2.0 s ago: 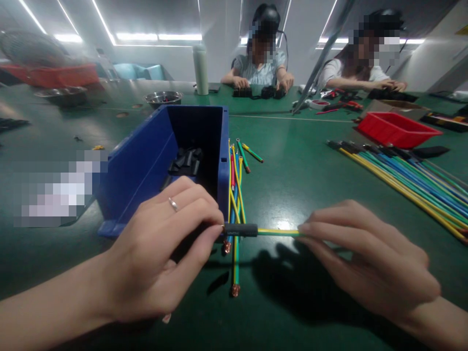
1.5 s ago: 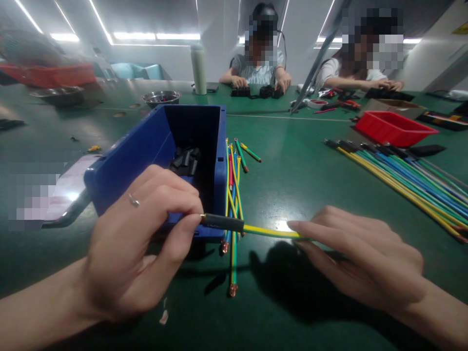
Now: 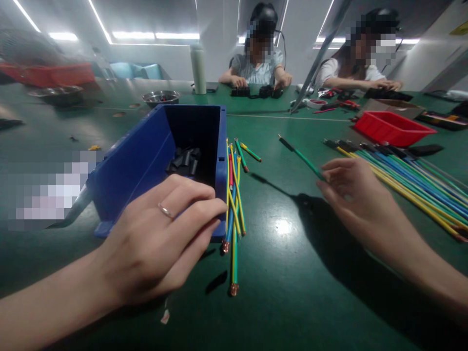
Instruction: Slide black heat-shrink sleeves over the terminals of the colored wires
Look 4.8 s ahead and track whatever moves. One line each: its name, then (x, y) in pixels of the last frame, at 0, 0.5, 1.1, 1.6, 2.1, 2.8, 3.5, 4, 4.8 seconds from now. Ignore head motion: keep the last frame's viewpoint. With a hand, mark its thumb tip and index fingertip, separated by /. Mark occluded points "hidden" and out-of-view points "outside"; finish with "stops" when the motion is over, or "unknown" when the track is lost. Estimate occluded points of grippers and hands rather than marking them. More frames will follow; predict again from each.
yellow-green wire with ring terminal: (322, 177) (315, 190) (315, 193) (322, 190) (348, 178) (379, 169) (366, 160) (363, 158) (378, 181)
black heat-shrink sleeve: (287, 145) (280, 163) (277, 163) (283, 161) (312, 152) (335, 144) (337, 145) (338, 145) (330, 148)
left hand: (207, 217)/(224, 209) (204, 218)/(225, 211) (203, 217)/(225, 211) (204, 217)/(225, 210) (208, 217)/(231, 211) (207, 220)/(232, 214) (207, 220)/(234, 214) (214, 219)/(229, 220) (225, 222)/(205, 233)
right hand: (316, 184)/(323, 172) (316, 192)/(306, 189) (317, 200)/(316, 201) (324, 194)/(321, 195) (350, 177)/(348, 178) (367, 165)/(363, 169) (371, 166)/(360, 168) (359, 167)/(356, 164) (272, 248)/(246, 221)

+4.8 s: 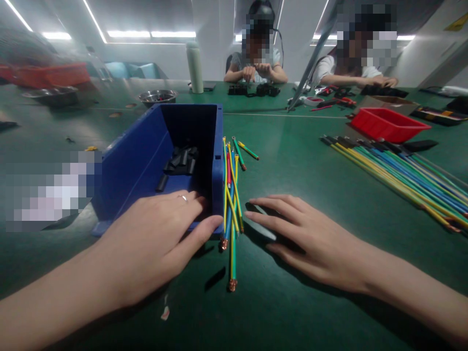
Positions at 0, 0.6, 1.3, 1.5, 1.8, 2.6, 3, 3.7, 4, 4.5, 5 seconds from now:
yellow-green wire with ring terminal: (237, 193) (237, 193) (249, 211) (250, 213) (252, 216) (261, 216) (271, 220) (270, 213) (274, 217) (283, 207) (287, 203)
left hand: (219, 217)/(201, 229) (216, 218)/(208, 218) (216, 219)/(203, 222) (217, 218)/(203, 221) (218, 217)/(205, 218) (216, 213)/(202, 228) (216, 215)/(202, 228) (219, 213)/(205, 230) (219, 214)/(204, 229) (224, 210)/(201, 228) (213, 214)/(197, 221)
right hand: (268, 243)/(242, 217) (266, 242)/(234, 228) (263, 239)/(259, 245) (264, 239)/(259, 245) (265, 239)/(261, 247) (261, 237)/(261, 237) (266, 230)/(277, 245) (271, 217)/(265, 215) (277, 215)/(268, 211) (290, 213)/(265, 202) (295, 206)/(272, 200)

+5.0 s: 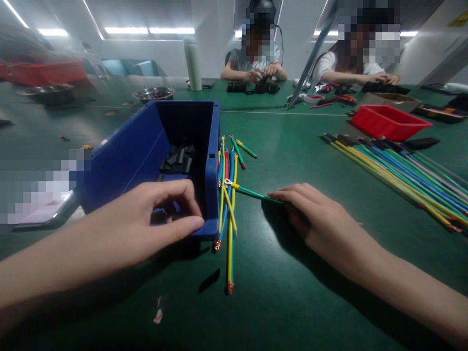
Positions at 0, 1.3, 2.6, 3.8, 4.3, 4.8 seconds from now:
yellow-green wire with ring terminal: (285, 203) (287, 203) (298, 221) (296, 226) (291, 230) (290, 226)
black heat-shrink sleeve: hidden (197, 230) (209, 228) (214, 227) (217, 232) (222, 226)
left hand: (205, 215)/(189, 223) (209, 236)/(213, 228) (218, 230)/(223, 220) (217, 234)/(227, 222) (218, 235)/(228, 224) (224, 264)/(222, 202)
right hand: (293, 207)/(269, 201) (288, 203)/(279, 205) (291, 217)/(293, 228) (289, 224)/(289, 230) (289, 226)/(277, 225) (291, 225)/(276, 223)

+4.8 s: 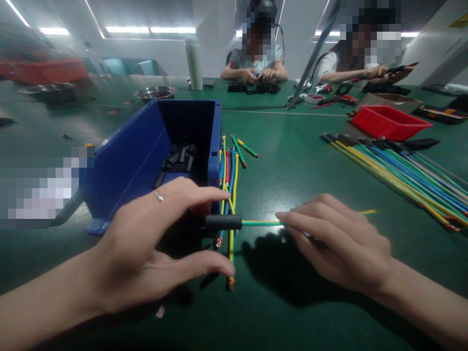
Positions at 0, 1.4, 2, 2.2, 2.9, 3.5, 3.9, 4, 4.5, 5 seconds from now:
yellow-green wire with ring terminal: (289, 222) (289, 223) (290, 223) (288, 223) (287, 223) (287, 225) (286, 234) (286, 235) (286, 234) (287, 223)
black heat-shrink sleeve: (223, 222) (240, 225) (243, 226) (243, 227) (240, 228) (241, 225) (241, 228) (241, 229) (242, 226) (242, 217)
left hand: (225, 257)/(223, 198) (216, 233)/(226, 219) (204, 221)/(222, 224) (203, 224)/(226, 215) (203, 225)/(235, 220) (198, 226)/(236, 216) (198, 221)/(237, 215) (199, 222)/(238, 215) (206, 219)/(228, 210) (205, 217)/(223, 212)
right hand: (290, 222)/(275, 219) (290, 219)/(275, 218) (294, 220)/(276, 219) (293, 221)/(275, 218) (294, 222)/(274, 217) (299, 222)/(274, 221) (301, 231)/(275, 230) (303, 234)/(275, 233) (301, 231)/(273, 231) (296, 223)/(276, 216)

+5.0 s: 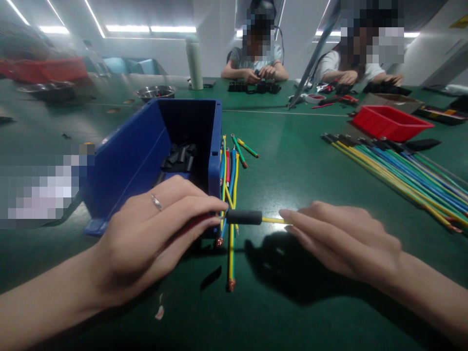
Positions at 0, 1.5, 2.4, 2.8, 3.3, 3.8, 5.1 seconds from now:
yellow-green wire with ring terminal: (291, 223) (319, 191) (305, 210) (307, 212) (307, 214) (307, 213) (337, 182)
black heat-shrink sleeve: (244, 217) (270, 149) (272, 164) (273, 165) (274, 164) (276, 165) (287, 148)
left hand: (207, 217)/(226, 212) (219, 230)/(199, 220) (223, 230)/(193, 240) (224, 232)/(195, 226) (228, 233)/(192, 233) (226, 230)/(196, 229) (226, 233)/(196, 226)
right hand: (299, 223)/(279, 216) (309, 186)/(312, 194) (290, 194)/(295, 199) (291, 196)/(299, 201) (301, 208)/(300, 204) (313, 215)/(303, 215) (329, 179)/(325, 182)

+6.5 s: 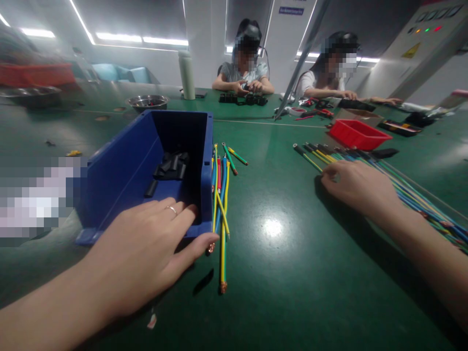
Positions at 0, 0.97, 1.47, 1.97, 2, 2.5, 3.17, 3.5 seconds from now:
yellow-green wire with ring terminal: (333, 176) (342, 174) (341, 174) (343, 174) (343, 174) (344, 173) (338, 173) (327, 163)
left hand: (216, 234)/(191, 226) (218, 234)/(193, 222) (217, 235)/(193, 226) (218, 236)/(193, 223) (218, 236)/(194, 223) (218, 233)/(194, 228) (217, 234)/(198, 222) (209, 230)/(201, 224)

